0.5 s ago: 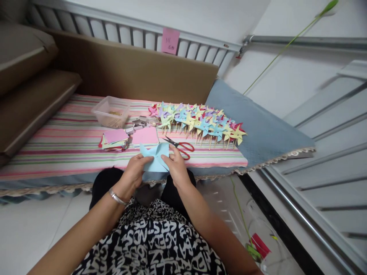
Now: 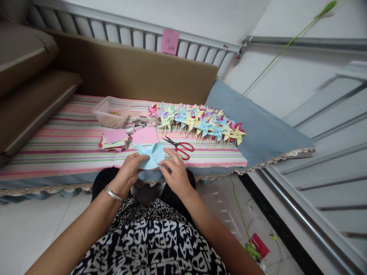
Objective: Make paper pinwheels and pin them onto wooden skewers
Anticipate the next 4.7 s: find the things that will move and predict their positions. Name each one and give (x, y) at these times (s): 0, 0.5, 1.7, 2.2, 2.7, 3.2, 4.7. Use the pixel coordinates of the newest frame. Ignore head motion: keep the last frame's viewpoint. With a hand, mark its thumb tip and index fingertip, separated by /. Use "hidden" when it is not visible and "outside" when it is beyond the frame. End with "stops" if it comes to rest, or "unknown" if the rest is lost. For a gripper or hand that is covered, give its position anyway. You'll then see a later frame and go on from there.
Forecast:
light blue paper pinwheel: (151, 156) (156, 163) (159, 168) (159, 157) (154, 157) (148, 155) (155, 161)
left hand: (152, 156)/(150, 155) (159, 161)/(158, 161) (161, 167)/(157, 166) (163, 159)/(162, 156) (156, 156)/(153, 155) (149, 154)/(147, 153) (157, 160)/(154, 161)
right hand: (161, 165)/(158, 166) (160, 162)/(159, 163) (162, 166)/(154, 153) (160, 156)/(162, 145) (160, 156)/(162, 144) (163, 167)/(156, 163) (158, 162)/(158, 163)

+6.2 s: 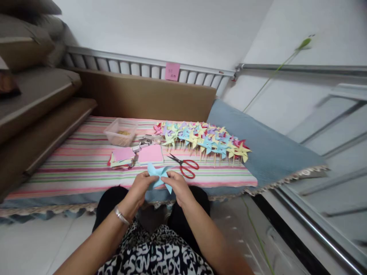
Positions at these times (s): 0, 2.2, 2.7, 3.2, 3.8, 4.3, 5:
light blue paper pinwheel: (159, 176) hidden hidden (140, 133) (137, 132) (139, 134) (147, 139)

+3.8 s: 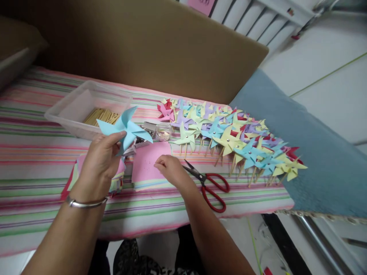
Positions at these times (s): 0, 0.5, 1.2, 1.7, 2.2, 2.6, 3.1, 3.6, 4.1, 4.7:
light blue paper pinwheel: (125, 129) (131, 134) (150, 145) (151, 148) (152, 148) (154, 150) (155, 151) stops
left hand: (129, 132)/(123, 132) (134, 135)/(131, 136) (153, 146)/(150, 143) (159, 147)/(155, 145) (158, 148)/(155, 145) (160, 151)/(159, 147) (160, 150)/(159, 147) (162, 151)/(160, 148) stops
right hand: (156, 165)/(155, 167) (162, 169)/(156, 171) (161, 150)/(159, 150) (158, 150)/(157, 149) (159, 150)/(157, 150) (160, 151)/(160, 152) (158, 152)/(161, 153) (161, 151)/(163, 152) stops

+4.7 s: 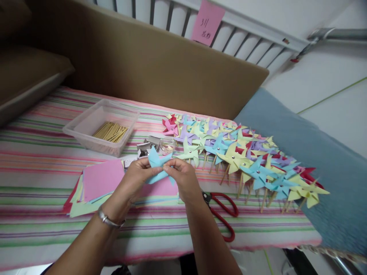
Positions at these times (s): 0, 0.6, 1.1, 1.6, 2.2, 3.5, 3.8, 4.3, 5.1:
light blue paper pinwheel: (160, 167) (160, 164) (159, 164) (161, 165) (160, 165) (159, 165) (152, 169) (73, 183) (81, 164)
left hand: (165, 166)/(164, 163) (165, 166)/(163, 161) (163, 165)/(161, 161) (165, 168)/(161, 162) (165, 168)/(162, 164) (161, 163)/(157, 166) (156, 166)/(155, 167) (70, 195)/(74, 178) (81, 157)/(88, 159)
right hand: (164, 166)/(164, 167) (163, 165)/(165, 166) (163, 164)/(165, 166) (163, 165)/(164, 167) (164, 166)/(165, 168) (173, 158)/(169, 158) (161, 152)/(162, 151) (94, 138)/(97, 139) (108, 105)/(105, 105)

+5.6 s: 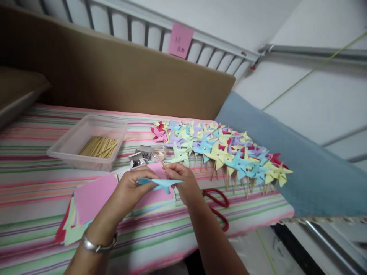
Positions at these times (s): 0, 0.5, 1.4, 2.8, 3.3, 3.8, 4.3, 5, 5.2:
light blue paper pinwheel: (161, 183) (170, 182) (165, 180) (164, 179) (161, 179) (158, 176) (152, 167) (198, 145) (198, 147)
wooden skewer: (165, 166) (173, 172) (166, 172) (164, 173) (165, 172) (169, 173) (172, 175) (198, 162) (197, 163)
left hand: (159, 181)/(161, 184) (165, 179)/(167, 181) (159, 177)/(163, 175) (159, 176)/(161, 178) (158, 176)/(158, 178) (157, 172)/(154, 175) unknown
right hand: (166, 170)/(165, 171) (170, 173)/(167, 173) (167, 176)/(163, 174) (167, 176)/(160, 172) (166, 176)/(160, 174) (166, 176)/(159, 175) (172, 176)/(170, 176) (194, 166)/(193, 170) (192, 168)/(191, 171)

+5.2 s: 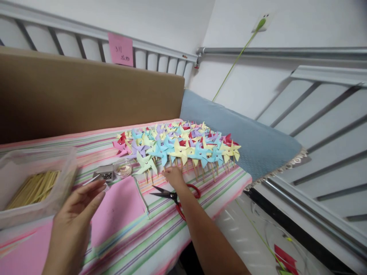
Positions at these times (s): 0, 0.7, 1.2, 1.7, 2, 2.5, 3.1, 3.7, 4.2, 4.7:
light blue paper pinwheel: (162, 150) (165, 148) (165, 148) (155, 151) (150, 153) (147, 153) stops
pale green pinwheel on a skewer: (147, 164) (146, 164) (144, 162) (129, 164) (125, 168) (125, 169) (160, 158) (165, 155) stops
wooden skewer: (164, 167) (167, 165) (167, 165) (158, 169) (153, 172) (150, 171) (147, 172) stops
left hand: (105, 190)/(102, 183) (150, 178)/(150, 185) (150, 179)/(152, 185) (139, 178)/(139, 184) (137, 180)/(137, 186) (138, 181)/(137, 188) (164, 174)/(165, 179) (168, 168)/(169, 174) (166, 172)/(165, 176) (128, 174)/(129, 168)
right hand: (162, 173)/(162, 176) (166, 172)/(165, 175) (166, 174)/(165, 176) (157, 175)/(155, 176) (153, 177)/(151, 177) (150, 177)/(148, 178) (168, 169)/(164, 167) (178, 164)/(173, 163) (176, 164)/(171, 164) (172, 168)/(167, 167)

